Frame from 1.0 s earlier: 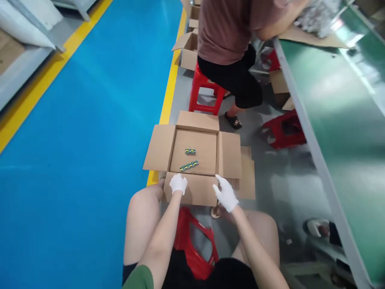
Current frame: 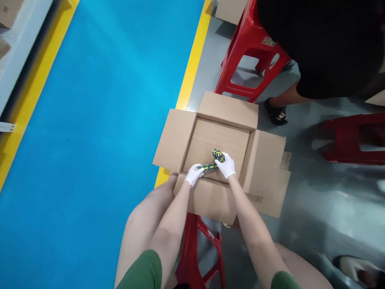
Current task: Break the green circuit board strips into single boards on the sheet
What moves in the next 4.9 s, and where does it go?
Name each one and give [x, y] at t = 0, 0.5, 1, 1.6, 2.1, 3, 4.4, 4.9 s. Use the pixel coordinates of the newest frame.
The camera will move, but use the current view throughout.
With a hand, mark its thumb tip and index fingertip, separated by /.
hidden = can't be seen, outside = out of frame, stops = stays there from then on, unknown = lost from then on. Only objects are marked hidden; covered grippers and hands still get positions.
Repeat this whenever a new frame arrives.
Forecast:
long green circuit board strip: [207, 167] outside hidden hidden hidden hidden hidden hidden
bunch of short circuit board strips: [218, 156] outside hidden hidden hidden hidden hidden hidden
left hand: [205, 166]/[204, 165] outside unknown
right hand: [216, 161]/[220, 153] outside unknown

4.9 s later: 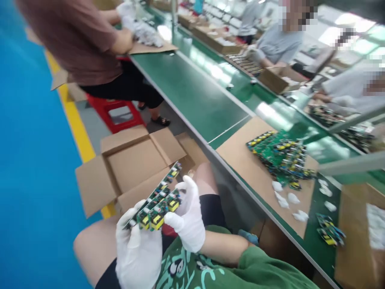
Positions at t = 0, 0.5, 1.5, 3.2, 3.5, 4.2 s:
long green circuit board strip: [155, 195] [222, 181] hidden hidden hidden hidden
bunch of short circuit board strips: [161, 211] [238, 196] hidden hidden hidden hidden
left hand: [135, 221]/[133, 213] [214, 205]/[214, 185] unknown
right hand: [166, 219]/[184, 180] [249, 193]/[220, 165] unknown

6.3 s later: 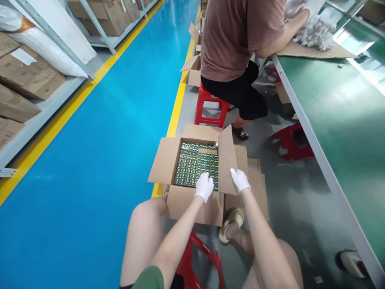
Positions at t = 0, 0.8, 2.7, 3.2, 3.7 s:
flat cardboard divider sheet: [227, 161] [237, 163] [255, 190] stops
left hand: [214, 178]/[211, 173] [208, 161]/[204, 155] [193, 223]/[190, 217] [193, 238]/[195, 229] outside
right hand: [229, 169]/[231, 173] [247, 171]/[246, 179] [231, 196]/[232, 194] [233, 235]/[237, 230] [230, 260]/[235, 245]

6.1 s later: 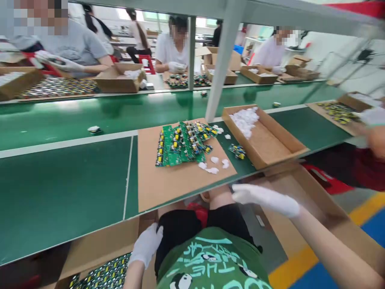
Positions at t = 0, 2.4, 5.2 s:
left hand: [163, 225]/[161, 224] [165, 210]/[167, 200] unknown

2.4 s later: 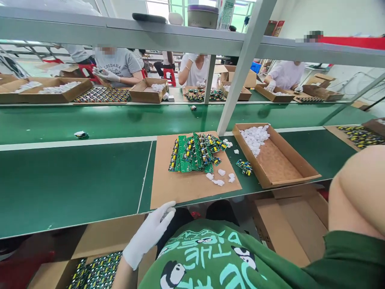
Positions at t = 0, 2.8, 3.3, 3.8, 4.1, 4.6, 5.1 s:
short green circuit board piece: hidden hidden [213, 141] [210, 139] [212, 140] [187, 181] [180, 186]

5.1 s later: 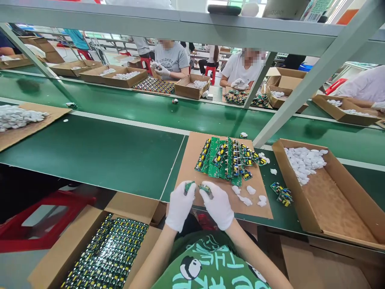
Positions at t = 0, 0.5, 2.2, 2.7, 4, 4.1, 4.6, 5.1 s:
long green circuit board strip: [230, 158] [230, 158] hidden [207, 177] [172, 165] [173, 165] [173, 165] [181, 153]
short green circuit board piece: [205, 189] [193, 149] stops
single green circuit board: [189, 187] [187, 164] [191, 166] stops
single green circuit board: hidden hidden hidden hidden [186, 165] [187, 166] [189, 163] [198, 152]
left hand: [192, 184]/[192, 184] [191, 164]/[187, 156] [234, 193]/[237, 192] [189, 172]/[194, 169] [176, 169]/[164, 159] [177, 170]/[165, 159] [175, 169]/[165, 161] [187, 157]/[178, 151]
right hand: [203, 192]/[201, 186] [192, 159]/[194, 155] unknown

